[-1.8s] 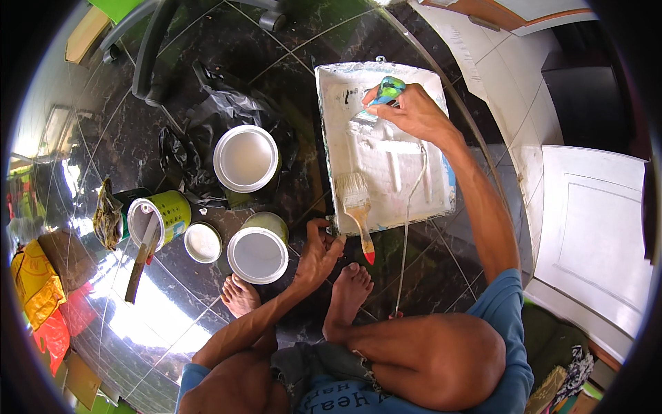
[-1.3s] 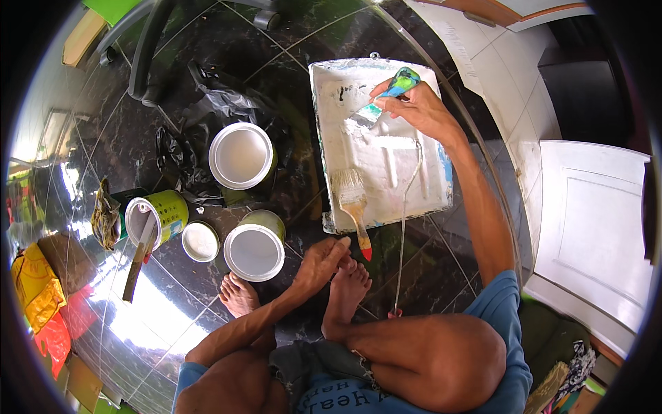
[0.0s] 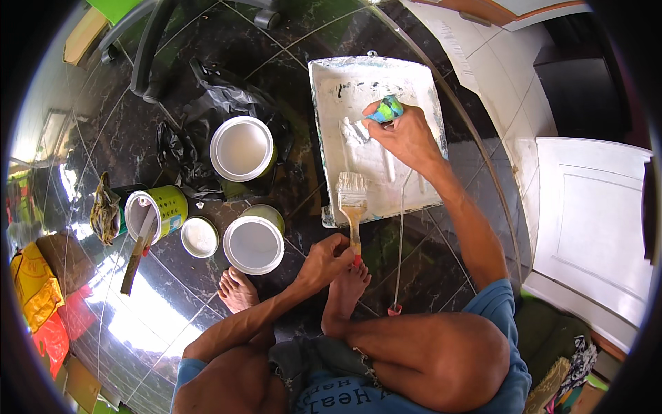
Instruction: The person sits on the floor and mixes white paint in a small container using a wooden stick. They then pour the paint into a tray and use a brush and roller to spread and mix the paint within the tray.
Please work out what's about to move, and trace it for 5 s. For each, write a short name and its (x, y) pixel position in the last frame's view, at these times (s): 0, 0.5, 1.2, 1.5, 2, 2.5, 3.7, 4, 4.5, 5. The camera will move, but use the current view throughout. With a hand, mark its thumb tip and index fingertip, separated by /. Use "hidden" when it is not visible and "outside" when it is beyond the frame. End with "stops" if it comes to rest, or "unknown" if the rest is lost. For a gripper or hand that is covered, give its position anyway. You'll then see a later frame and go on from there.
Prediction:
putty knife with green-blue handle: (378, 117) (383, 107) (379, 110) (381, 115) (388, 114) (389, 103) (370, 121) (377, 142) (379, 149) (379, 169)
left hand: (354, 250)/(350, 249) (351, 244)/(347, 242) (349, 240)/(349, 240) (349, 241)/(348, 239) (347, 241)/(346, 236) (338, 240)/(338, 239) (333, 241)/(326, 223) (333, 237)/(324, 203) stops
right hand: (366, 123)/(371, 120) (377, 109)/(378, 104) (375, 109)/(375, 107) (378, 110)/(379, 107) (399, 104)/(400, 104) (390, 102)/(389, 96) (380, 114)/(374, 114) (391, 135)/(385, 135) (398, 144)/(391, 144) (414, 179)/(408, 174)

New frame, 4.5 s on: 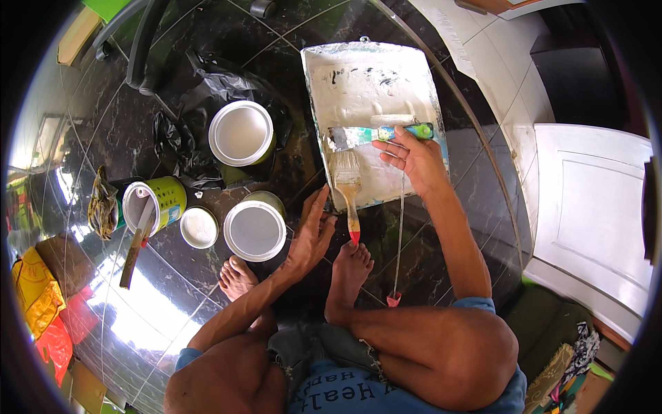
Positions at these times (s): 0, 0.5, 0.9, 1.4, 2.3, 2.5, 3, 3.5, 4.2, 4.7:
putty knife with green-blue handle: (379, 134) (379, 153) (362, 159) (367, 154) (366, 158) (368, 156) (373, 148) (384, 146) (389, 144) (405, 129)
flat stirring blade with wooden handle: (137, 241) (137, 241) (137, 241) (137, 241) (137, 241) (137, 241) (137, 241) (133, 242) (103, 216) (99, 211)
left hand: (330, 221)/(325, 187) (331, 224)/(324, 189) (331, 225)/(325, 190) (331, 225)/(324, 190) (327, 247)/(331, 220) (309, 273)/(315, 261) (204, 268)/(190, 260) (150, 249)/(136, 239) (116, 214)/(111, 209) (153, 237)/(136, 228)
right hand: (398, 128)/(390, 129) (414, 163)/(408, 159) (378, 188)/(380, 178) (391, 186)/(391, 167) (388, 189)/(382, 178) (389, 186)/(384, 175) (394, 183)/(391, 171) (403, 180)/(401, 168) (408, 179)/(408, 168) (434, 184)/(434, 164)

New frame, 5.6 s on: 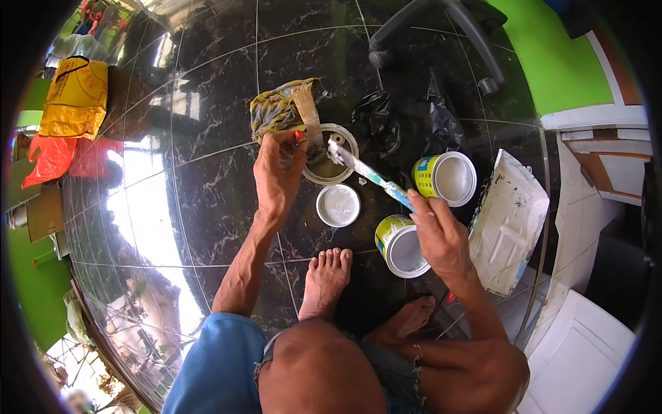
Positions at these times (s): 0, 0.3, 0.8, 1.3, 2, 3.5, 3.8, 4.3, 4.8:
putty knife with green-blue handle: (375, 178) (370, 179) (372, 175) (369, 177) (391, 187) (382, 184) (464, 216) (520, 228) (521, 228)
small brush with red-tipped handle: (302, 142) (300, 137) (303, 136) (302, 136) (306, 136) (301, 133) (293, 130) (319, 139) (319, 139)
left hand: (303, 145)/(295, 136) (302, 142)/(293, 133) (304, 140)/(296, 133) (305, 140)/(296, 134) (306, 141)/(297, 135) (300, 139)/(293, 130) (288, 137)/(286, 116) (278, 192)/(268, 166) (428, 296)/(423, 298)
right hand: (418, 214)/(414, 191) (415, 213)/(407, 191) (419, 211)/(411, 187) (417, 209)/(408, 186) (426, 212)/(406, 198) (415, 219)/(417, 195) (484, 254)/(491, 239) (518, 235)/(525, 226) (529, 234)/(530, 230)

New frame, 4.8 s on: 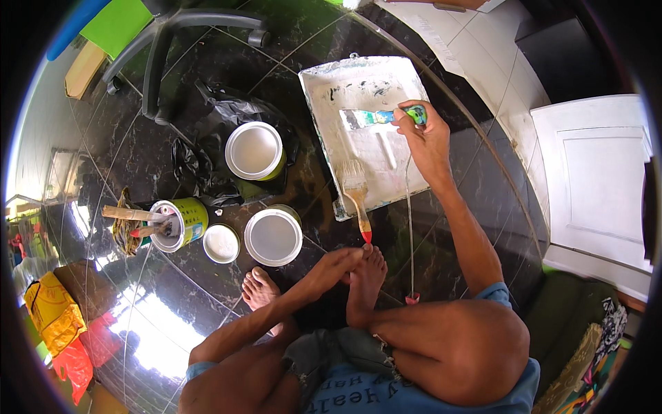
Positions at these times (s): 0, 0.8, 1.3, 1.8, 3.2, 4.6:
putty knife with green-blue handle: (381, 117) (372, 124) (357, 96) (348, 99) (345, 112) (365, 131)
left hand: (354, 254)/(361, 255) (374, 224)/(384, 240) (350, 257)/(350, 257) (334, 267)/(335, 260) (324, 263)/(331, 258) (344, 250)/(336, 210)
right hand: (393, 113)/(395, 108) (386, 117)/(391, 113) (354, 83)/(368, 81) (343, 79)/(360, 75) (346, 96)/(357, 92) (388, 113)/(385, 116)

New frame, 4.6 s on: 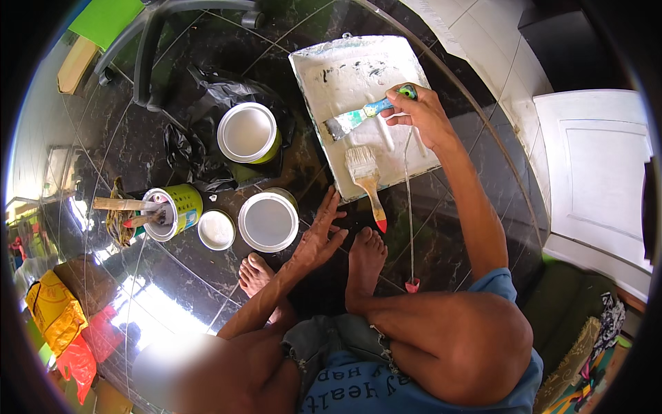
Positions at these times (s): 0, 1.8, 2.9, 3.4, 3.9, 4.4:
putty knife with green-blue handle: (366, 111) (385, 128) (368, 114) (363, 107) (377, 125) (378, 116)
left hand: (344, 234)/(336, 192) (342, 238)/(338, 197) (335, 203)/(335, 192) (371, 215)/(375, 229) (367, 214)/(371, 223) (367, 214)/(371, 222)
right hand: (390, 93)/(387, 96) (420, 115)/(415, 117) (389, 98)/(385, 100) (382, 97)/(379, 96) (399, 122)/(398, 115) (410, 110)/(404, 109)

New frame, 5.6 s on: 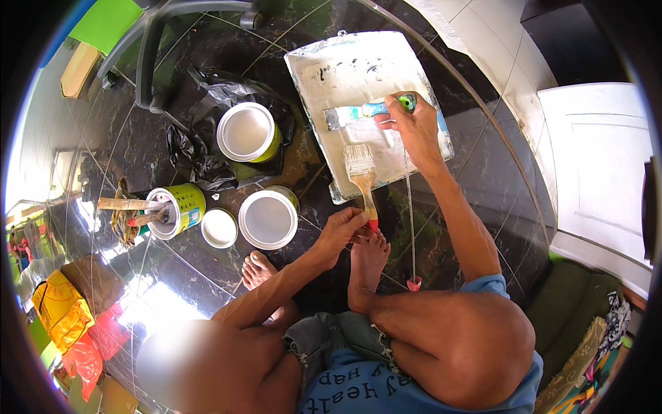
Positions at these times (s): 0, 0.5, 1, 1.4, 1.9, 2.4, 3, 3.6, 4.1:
putty knife with green-blue handle: (366, 110) (373, 105) (363, 108) (377, 116) (363, 144) (362, 151) (367, 133) (369, 141) (361, 140)
left hand: (365, 213)/(370, 218) (365, 214)/(369, 217) (363, 214)/(367, 216) (361, 212)/(364, 212) (355, 218)/(344, 199) (350, 215)/(334, 180) stops
right hand: (389, 98)/(386, 101) (394, 95)/(393, 94) (385, 96)/(384, 94) (403, 111)/(401, 109) (385, 169)/(387, 158) (385, 169)/(380, 164) (390, 155)/(390, 144) (396, 162)/(396, 151) (386, 160)/(385, 148)

